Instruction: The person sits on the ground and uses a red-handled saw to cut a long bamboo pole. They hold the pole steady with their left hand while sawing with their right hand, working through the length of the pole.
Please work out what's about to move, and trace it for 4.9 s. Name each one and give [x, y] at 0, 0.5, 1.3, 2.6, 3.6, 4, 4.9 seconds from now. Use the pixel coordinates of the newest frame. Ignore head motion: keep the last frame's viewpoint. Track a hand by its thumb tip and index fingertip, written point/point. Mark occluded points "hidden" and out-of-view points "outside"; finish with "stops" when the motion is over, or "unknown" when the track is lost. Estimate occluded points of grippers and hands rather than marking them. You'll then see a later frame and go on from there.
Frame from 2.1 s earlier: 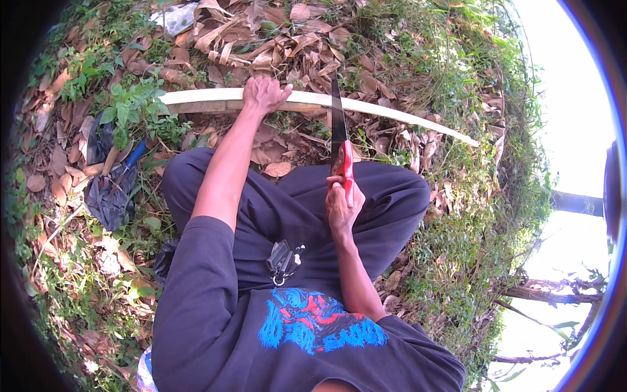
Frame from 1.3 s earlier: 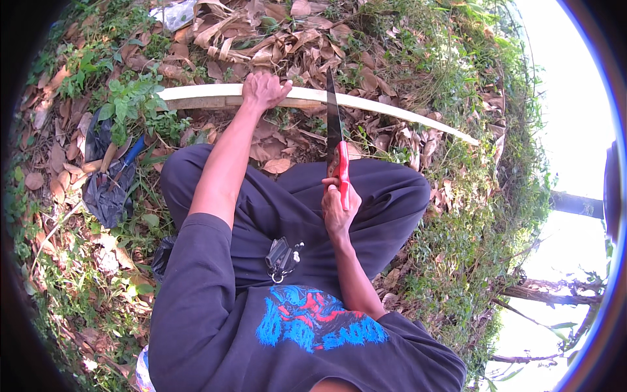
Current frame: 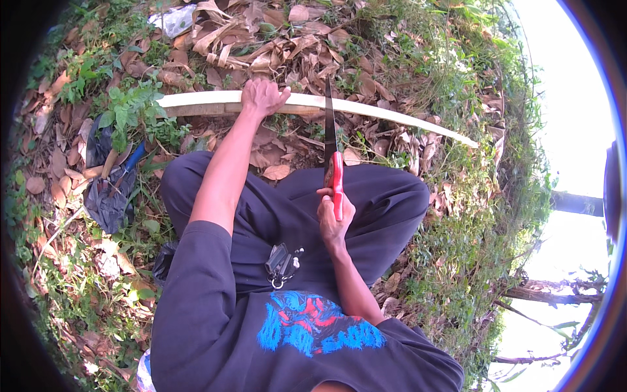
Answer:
red-handled hand saw: [333, 153] [334, 153] [337, 131] [332, 150] [330, 146] [323, 159] [318, 155]
long pale split bamboo pole: [345, 105] [347, 108] [347, 107] [342, 105] [341, 104] [340, 105] [323, 95]
left hand: [287, 90]/[269, 95] [286, 90]/[269, 95] [282, 88]/[269, 96] [281, 87]/[268, 98] [279, 88]/[268, 100] [288, 92]/[274, 93] [254, 102]/[254, 80]
right hand: [326, 197]/[319, 193] [328, 196]/[321, 194] [330, 173]/[323, 170] [325, 188]/[319, 186] [326, 189]/[318, 187] [309, 203]/[308, 200] [301, 193]/[300, 192]

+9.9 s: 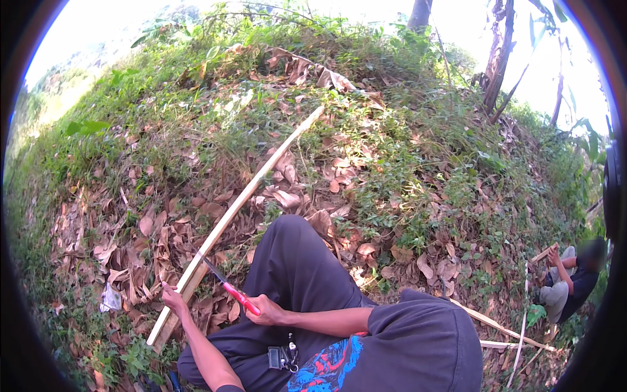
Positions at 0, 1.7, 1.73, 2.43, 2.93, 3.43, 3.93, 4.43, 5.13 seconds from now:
red-handled hand saw: [226, 284] [225, 277] [227, 275] [222, 272] [224, 267] [217, 264] [219, 263] [230, 255] [220, 266]
long pale split bamboo pole: [211, 242] [213, 240] [216, 239] [213, 241] [214, 241] [218, 243] [211, 239] [219, 231] [216, 236]
left hand: [162, 281]/[175, 289] [184, 284]/[180, 286] [185, 283]/[181, 285] [189, 286]/[178, 282] [187, 295]/[173, 289] [139, 259]/[134, 257] [186, 280]/[176, 274] [192, 276]/[187, 274] [194, 276]/[188, 274]
right hand: [247, 310]/[248, 309] [245, 303]/[248, 302] [245, 301]/[246, 301] [241, 291]/[251, 291] [232, 287]/[241, 289] [222, 286]/[226, 290] [239, 283]/[239, 288] [252, 277]/[249, 280] [244, 286]/[241, 291]

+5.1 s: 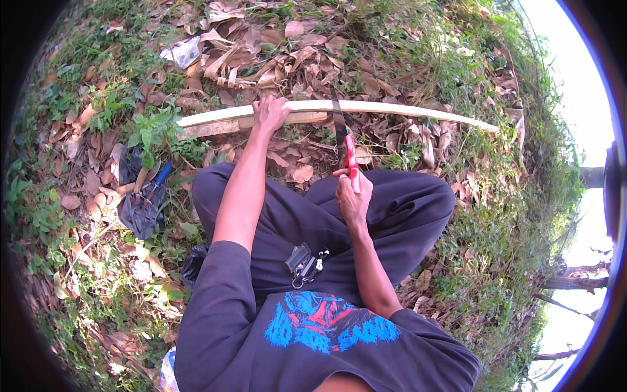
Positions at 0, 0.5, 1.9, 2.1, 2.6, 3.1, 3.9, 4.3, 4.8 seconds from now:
red-handled hand saw: [345, 137] [343, 138] [339, 140] [338, 140] [338, 140] [338, 138] [339, 135] [340, 124] [338, 123]
right hand: [343, 175]/[335, 175] [342, 178]/[336, 178] [335, 178]/[329, 177] [335, 174]/[329, 174] [337, 176]/[329, 176] [336, 175]/[329, 174] [337, 173]/[330, 172] [337, 160]/[331, 159] [336, 161]/[330, 161]

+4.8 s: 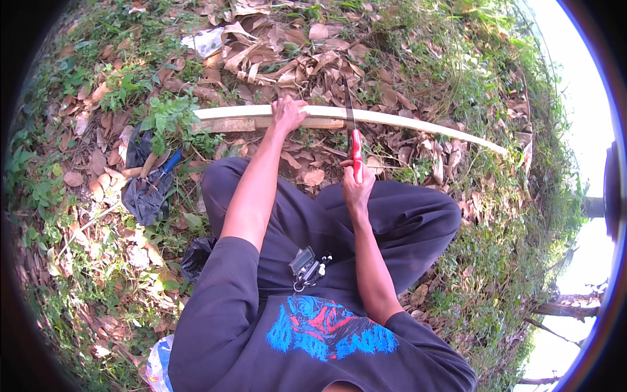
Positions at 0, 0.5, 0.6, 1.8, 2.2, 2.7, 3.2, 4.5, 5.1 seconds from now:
red-handled hand saw: [354, 131] [352, 148] [352, 139] [350, 155] stops
left hand: [308, 113]/[306, 105] [313, 114]/[306, 106] [314, 114]/[308, 105] [310, 113]/[307, 104] [310, 112]/[306, 104] [304, 120]/[307, 101] [299, 114]/[305, 101] [301, 81]/[297, 91] [319, 103]/[301, 107]
right hand: [348, 169]/[342, 168] [350, 185]/[343, 184] [352, 175]/[345, 175] [346, 192]/[340, 192] [345, 190]/[340, 192] [344, 191]/[339, 192] [343, 191]/[338, 193] [348, 190]/[343, 191] [349, 192]/[344, 193]

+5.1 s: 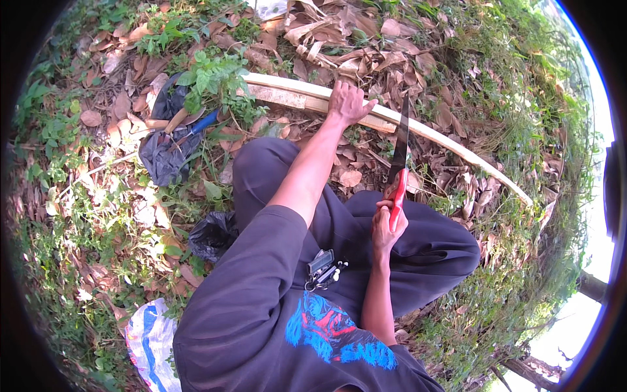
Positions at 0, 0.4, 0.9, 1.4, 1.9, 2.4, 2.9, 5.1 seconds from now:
red-handled hand saw: [399, 170] [399, 168] [409, 168] [416, 166] [410, 161] [411, 161] [406, 163] [406, 158]
long pale split bamboo pole: [416, 127] [417, 127] [418, 128] [421, 130] [420, 130] [420, 129] [419, 129] [425, 140]
left hand: [377, 102]/[356, 99] [372, 100]/[355, 100] [363, 99]/[356, 99] stops
right hand: [384, 205]/[379, 205] [385, 205]/[380, 204] [402, 205]/[394, 205] [406, 202]/[400, 200] [401, 197]/[395, 195] [401, 197]/[396, 196] [397, 198]/[390, 197] [391, 190]/[383, 190]

